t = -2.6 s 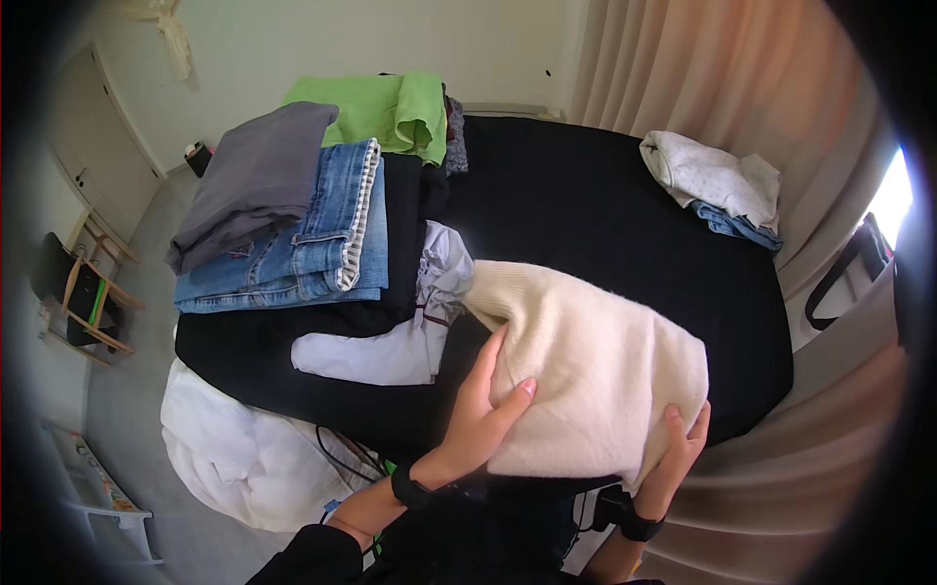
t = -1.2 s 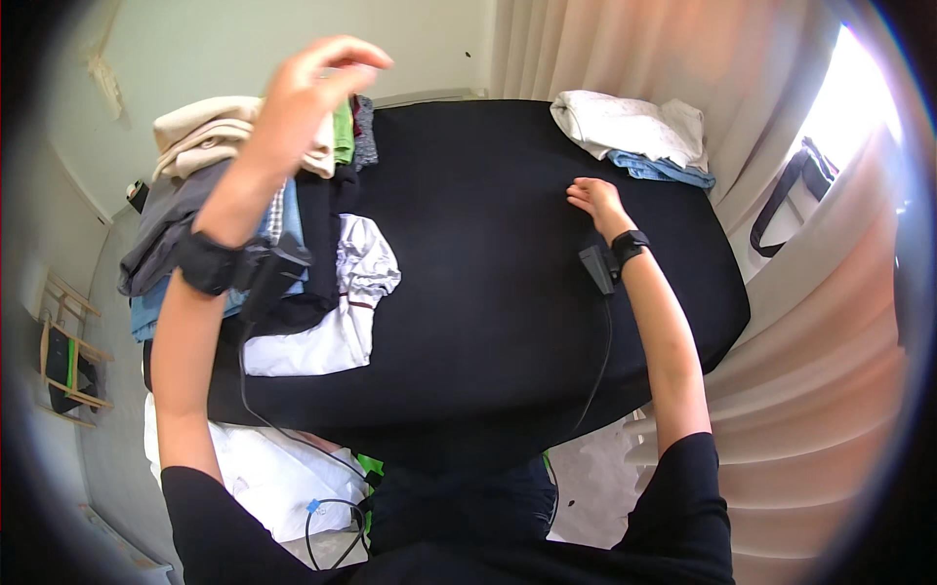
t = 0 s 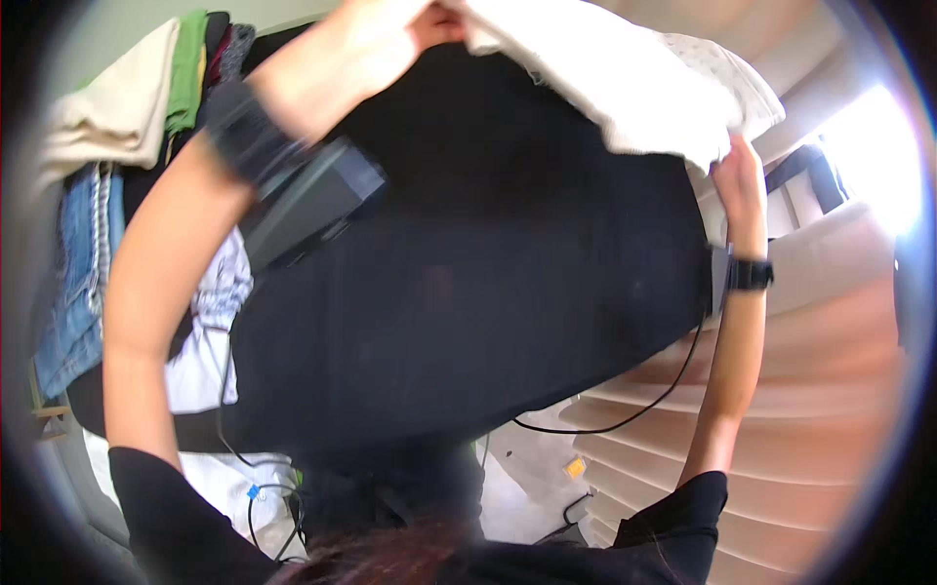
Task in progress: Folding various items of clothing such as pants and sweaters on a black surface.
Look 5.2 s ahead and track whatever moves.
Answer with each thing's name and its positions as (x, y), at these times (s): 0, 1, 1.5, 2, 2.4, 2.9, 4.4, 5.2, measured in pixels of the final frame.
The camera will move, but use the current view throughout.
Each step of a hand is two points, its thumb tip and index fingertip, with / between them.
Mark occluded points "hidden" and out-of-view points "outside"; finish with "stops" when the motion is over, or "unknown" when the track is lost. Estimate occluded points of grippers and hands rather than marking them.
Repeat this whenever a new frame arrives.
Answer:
white bunny-print sweatshirt: (630, 76) (416, 324) (391, 287) (391, 287) (385, 297) (404, 380) (416, 273) (436, 297)
left hand: (440, 3)/outside (146, 300)/(197, 300) (326, 437)/(321, 379) (293, 407)/(305, 374) (254, 401)/(245, 378) (281, 503)/(267, 499) (56, 317)/(85, 339) (506, 68)/(520, 49)
right hand: (722, 140)/(714, 129) (701, 228)/(678, 209) (504, 374)/(506, 315) (570, 370)/(556, 329) (620, 352)/(624, 330) (648, 390)/(654, 391) (466, 392)/(476, 360) (646, 191)/(629, 183)

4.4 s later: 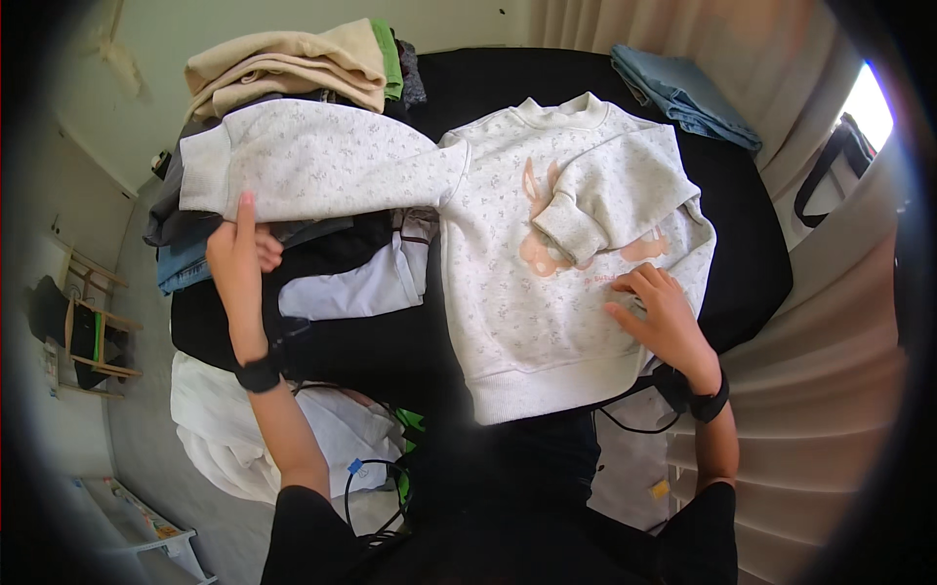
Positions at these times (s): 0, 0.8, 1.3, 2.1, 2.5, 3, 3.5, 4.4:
white bunny-print sweatshirt: (564, 241) (581, 258) stops
left hand: (247, 191)/(265, 227) (630, 84)/(635, 73) (600, 206)/(595, 169) (556, 370)/(566, 321) (546, 326)/(547, 278) stops
right hand: (618, 308)/(624, 284) (726, 174)/(714, 170) (728, 223)/(726, 210) (623, 317)/(633, 293) (630, 301)/(636, 269) (667, 311)/(667, 277) stops

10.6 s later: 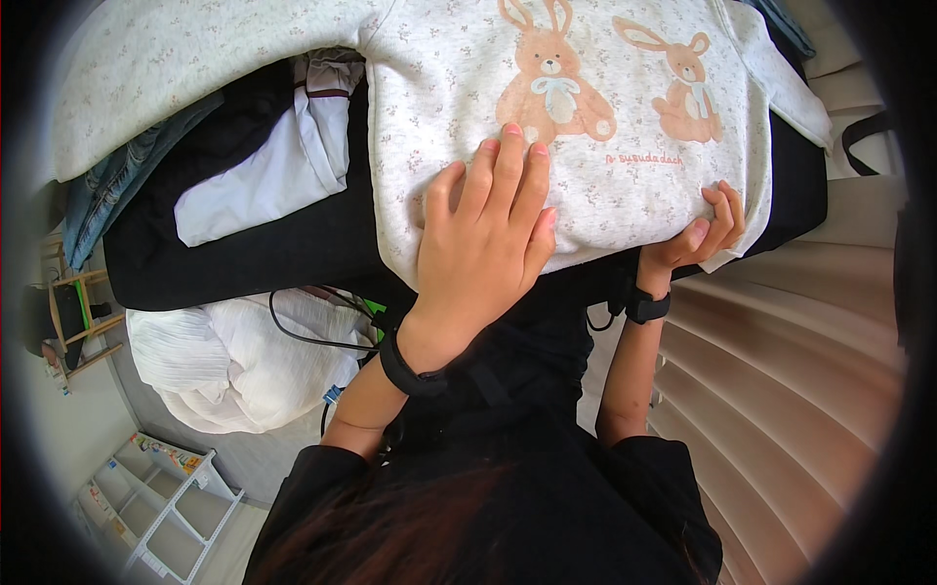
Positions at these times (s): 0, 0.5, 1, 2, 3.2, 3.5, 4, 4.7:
right hand: (701, 220)/(706, 190) (702, 220)/(706, 191) (703, 221)/(705, 191) (865, 388)/(896, 295) (646, 536)/(646, 480) (637, 533)/(628, 476) (628, 508)/(617, 450) (774, 556)/(821, 490)

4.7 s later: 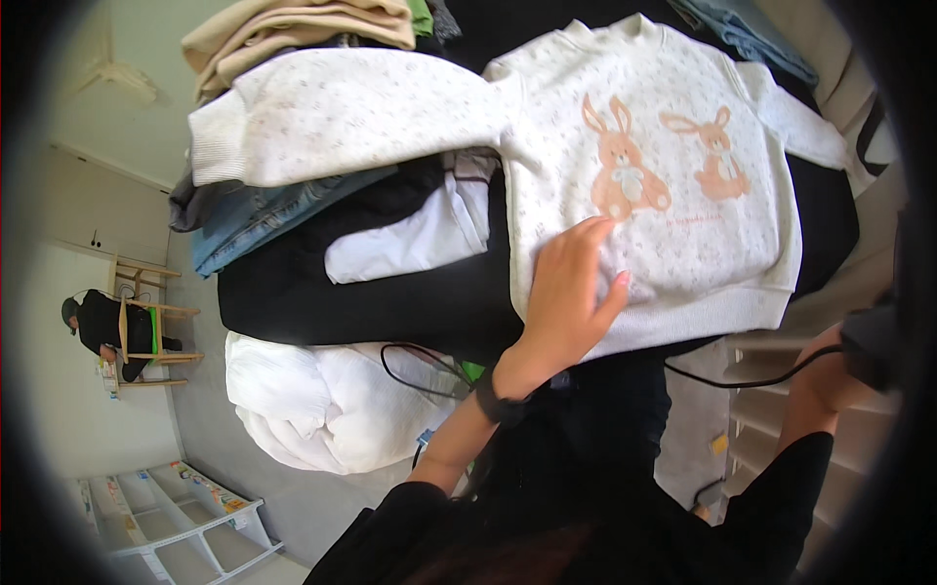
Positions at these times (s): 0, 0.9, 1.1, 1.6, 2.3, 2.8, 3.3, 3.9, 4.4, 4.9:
left hand: (612, 272)/(600, 224) (662, 125)/(676, 80) (577, 119)/(568, 78) (566, 143)/(568, 113) (592, 148)/(587, 104) (625, 156)/(620, 121) (742, 158)/(739, 130) outside (601, 150)/(606, 112) (605, 104)/(597, 77)
right hand: (789, 333)/(754, 252) (701, 68)/(675, 52) (756, 100)/(727, 83) (775, 95)/(749, 75) (623, 133)/(629, 95) (799, 115)/(785, 107) (825, 138)/(824, 148) (722, 126)/(721, 96) (645, 136)/(639, 97) (723, 91)/(713, 60)

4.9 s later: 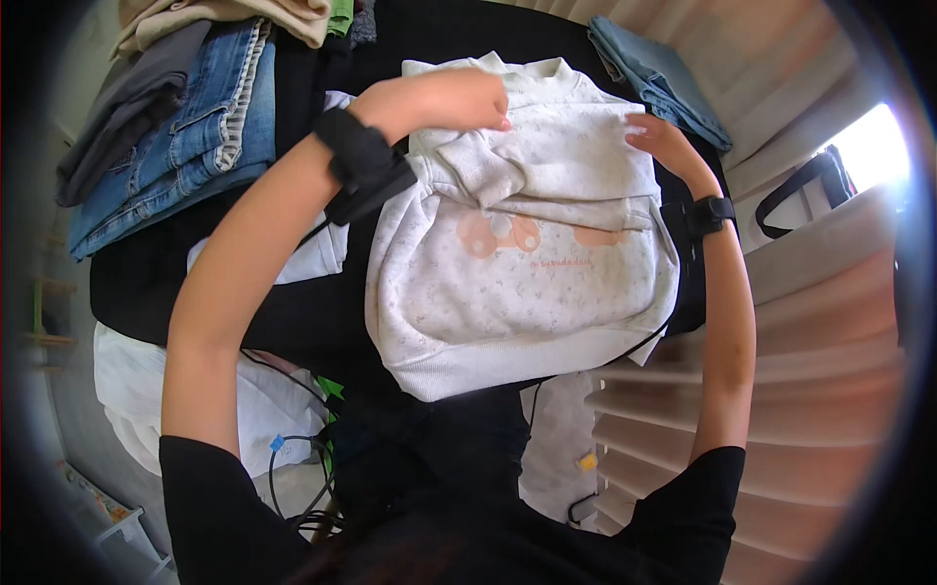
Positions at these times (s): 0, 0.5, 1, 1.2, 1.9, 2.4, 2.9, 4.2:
white bunny-print sweatshirt: (527, 227) (524, 222) (524, 227) (534, 220) (545, 186) (552, 243) (525, 233) (521, 225)
left hand: (495, 138)/(496, 109) (464, 133)/(458, 55) (463, 127)/(459, 100) (476, 96)/(477, 63) (448, 78)/(486, 57) (468, 241)/(506, 223) (420, 157)/(444, 120) (418, 130)/(423, 128)
right hand: (624, 143)/(623, 113) (609, 159)/(604, 87) (609, 150)/(616, 128) (638, 133)/(647, 108) (696, 160)/(695, 138) (670, 255)/(667, 209) (563, 215)/(557, 171) (565, 215)/(559, 172)

